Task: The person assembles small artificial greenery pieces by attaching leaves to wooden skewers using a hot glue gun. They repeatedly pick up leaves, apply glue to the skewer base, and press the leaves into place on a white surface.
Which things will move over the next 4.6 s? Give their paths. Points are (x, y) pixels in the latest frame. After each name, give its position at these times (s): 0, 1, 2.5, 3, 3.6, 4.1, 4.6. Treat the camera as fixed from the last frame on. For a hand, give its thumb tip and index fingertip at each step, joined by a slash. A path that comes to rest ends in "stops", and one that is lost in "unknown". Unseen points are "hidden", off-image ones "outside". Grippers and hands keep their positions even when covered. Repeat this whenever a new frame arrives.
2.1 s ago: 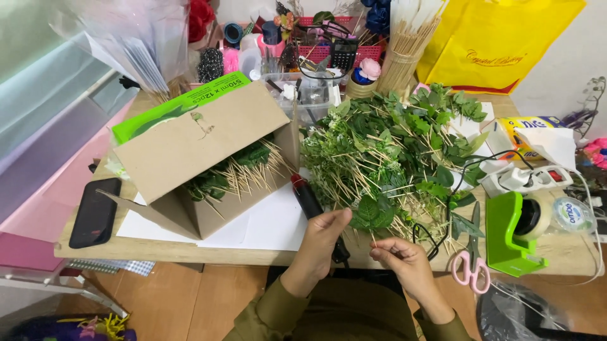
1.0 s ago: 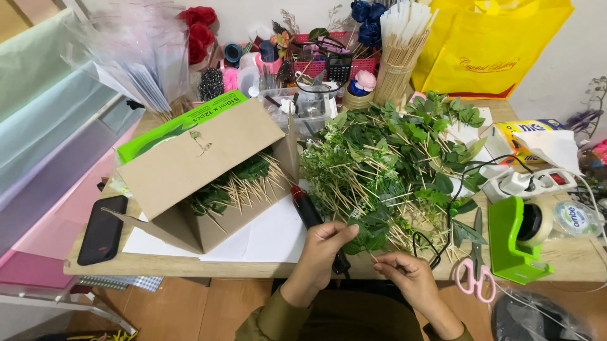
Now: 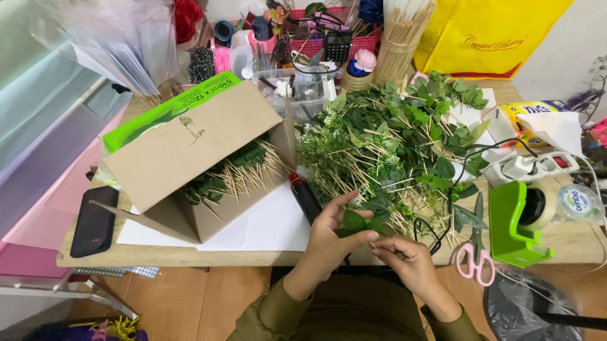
green leaf sprig on a wooden pick: (361, 224) (367, 210) hidden hidden hidden hidden hidden
single green leaf on a wooden pick: hidden hidden hidden hidden (440, 152) (466, 139) (408, 184)
left hand: (375, 233)/(360, 193) (353, 214)/(353, 212) (248, 148)/(241, 148) (287, 202)/(275, 190) (279, 197)/(280, 188) (286, 199)/(287, 189) (388, 205)/(390, 192)
right hand: (375, 253)/(371, 247) (364, 252)/(362, 244) (387, 238)/(377, 229) (469, 207)/(466, 195) (432, 157)/(439, 145) (469, 138)/(477, 141) (415, 183)/(413, 183)

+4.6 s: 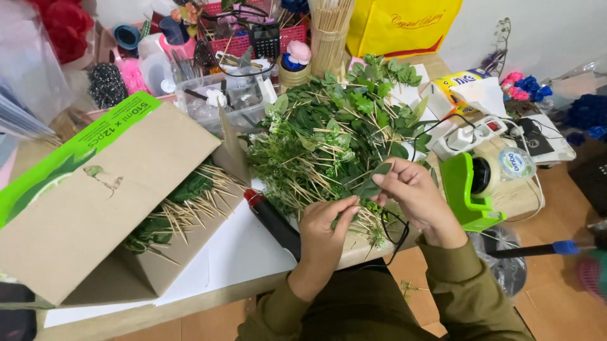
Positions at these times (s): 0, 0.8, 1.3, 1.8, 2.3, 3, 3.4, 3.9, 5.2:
single green leaf on a wooden pick: (372, 182) (270, 233) (276, 238) (279, 245) (275, 244) (275, 256) stops
black heat gun with red tip: (280, 227) (307, 236) (362, 218) (339, 219) (274, 230) (264, 245) (274, 237) (270, 230) (274, 253)
left hand: (358, 210)/(357, 196) (249, 255)/(251, 248) (247, 252)/(257, 247) (254, 259)/(263, 250) (247, 260)/(258, 250) (247, 260)/(253, 254) stops
right hand: (378, 179)/(376, 178) (334, 258)/(324, 224) (407, 243)/(381, 203) (381, 224)/(340, 201) (301, 227)/(278, 224) (296, 247)/(267, 236) (308, 241)/(277, 222) (298, 232)/(275, 217) (301, 255)/(278, 241)

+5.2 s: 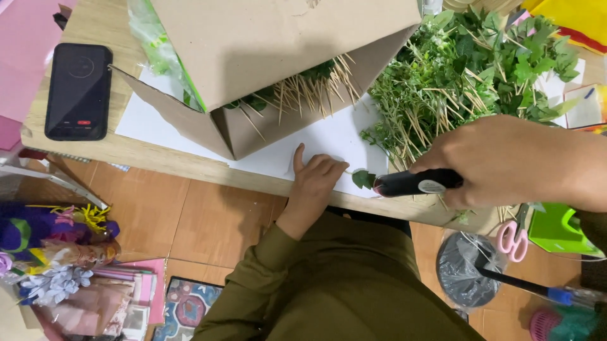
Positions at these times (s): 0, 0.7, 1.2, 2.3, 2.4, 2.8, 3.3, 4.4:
single green leaf on a wooden pick: (363, 179) (361, 180) (360, 179) (360, 179) (360, 179) (362, 158) (383, 130) (470, 162)
black heat gun with red tip: (420, 182) (418, 168) (421, 169) (424, 170) (422, 174) (492, 181) (411, 200) (409, 160)
left hand: (327, 171)/(345, 170) (325, 171)/(344, 168) (325, 172)/(343, 167) (327, 169)/(342, 168) (329, 170)/(341, 168) (329, 168)/(336, 162) (352, 158)/(349, 146) (429, 186)/(427, 161)
right hand: (447, 197)/(412, 172) (452, 185)/(414, 157) (450, 188)/(416, 156) (456, 187)/(417, 158) (450, 191)/(413, 162) (536, 209)/(509, 164) (431, 245)/(427, 197) (444, 166)/(449, 159)

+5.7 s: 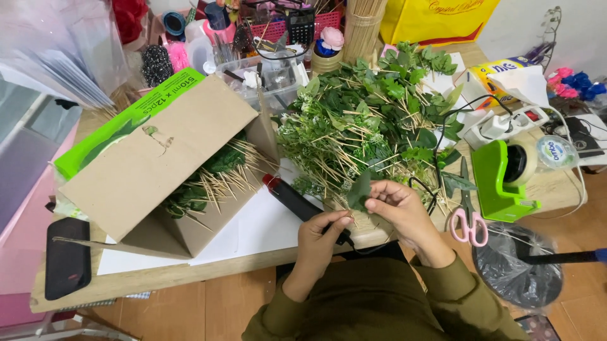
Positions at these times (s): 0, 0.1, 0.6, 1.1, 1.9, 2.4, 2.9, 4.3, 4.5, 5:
single green leaf on a wooden pick: (359, 191) (362, 195) (369, 198) (374, 194) (367, 183) (366, 169) (363, 159) (517, 168) (527, 172) (520, 169)
left hand: (349, 217)/(351, 211) (350, 219)/(353, 213) (351, 217)/(355, 214) (352, 216)/(355, 213) (361, 212)/(364, 204) (371, 200)/(373, 195) (373, 189)/(374, 186) (505, 195)/(505, 193) (510, 193)/(512, 191) (502, 192)/(507, 192)
right hand: (364, 203)/(365, 194) (381, 193)/(367, 183) (370, 188)/(370, 193) (361, 200)/(356, 192) (361, 223)/(358, 217) (370, 211)/(364, 212) (370, 201)/(368, 197) (524, 188)/(519, 193) (524, 187)/(519, 190) (531, 182)/(530, 187)

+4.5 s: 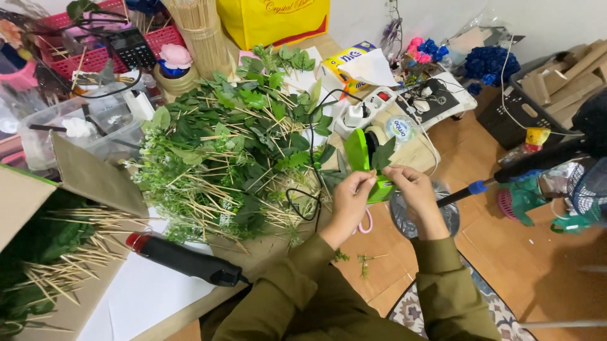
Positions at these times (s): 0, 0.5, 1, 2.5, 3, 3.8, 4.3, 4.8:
single green leaf on a wooden pick: (382, 155) (377, 154) (374, 158) (342, 161) (332, 161) (342, 171) (343, 173) (315, 162)
left hand: (373, 180)/(375, 177) (369, 179)/(373, 178) (367, 180)/(369, 179) (346, 194)/(343, 185) (334, 195)/(334, 186) (339, 204)/(339, 200) (335, 208)/(331, 189) (317, 199)/(311, 182)
right hand: (385, 169)/(383, 171) (389, 163)/(390, 166) (388, 189)/(390, 193) (353, 189)/(353, 187) (340, 183)/(341, 182) (336, 195)/(330, 196) (336, 198)/(332, 195) (324, 192)/(318, 186)

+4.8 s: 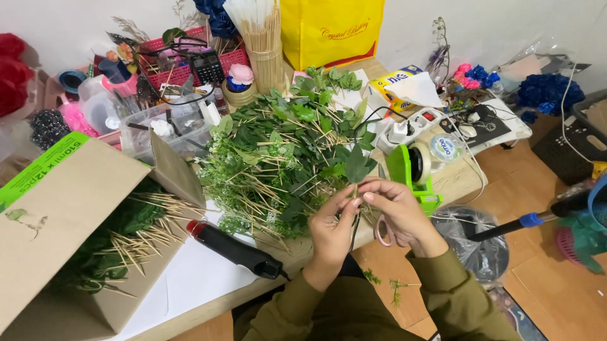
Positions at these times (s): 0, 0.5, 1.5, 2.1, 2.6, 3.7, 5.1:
single green leaf on a wooden pick: (357, 167) (360, 166) (344, 189) (339, 173) (337, 171) (350, 203) (274, 209)
left hand: (356, 201)/(351, 184) (349, 195)/(347, 181) (344, 207)/(337, 193) (344, 210)/(343, 204) (341, 208)/(339, 201) (343, 227)/(347, 224) (290, 241)/(293, 242)
right hand: (362, 197)/(358, 191) (355, 192)/(354, 193) (346, 199)/(348, 197) (347, 203)/(347, 192) (347, 202)/(346, 199) (351, 211)/(350, 213) (293, 231)/(290, 225)

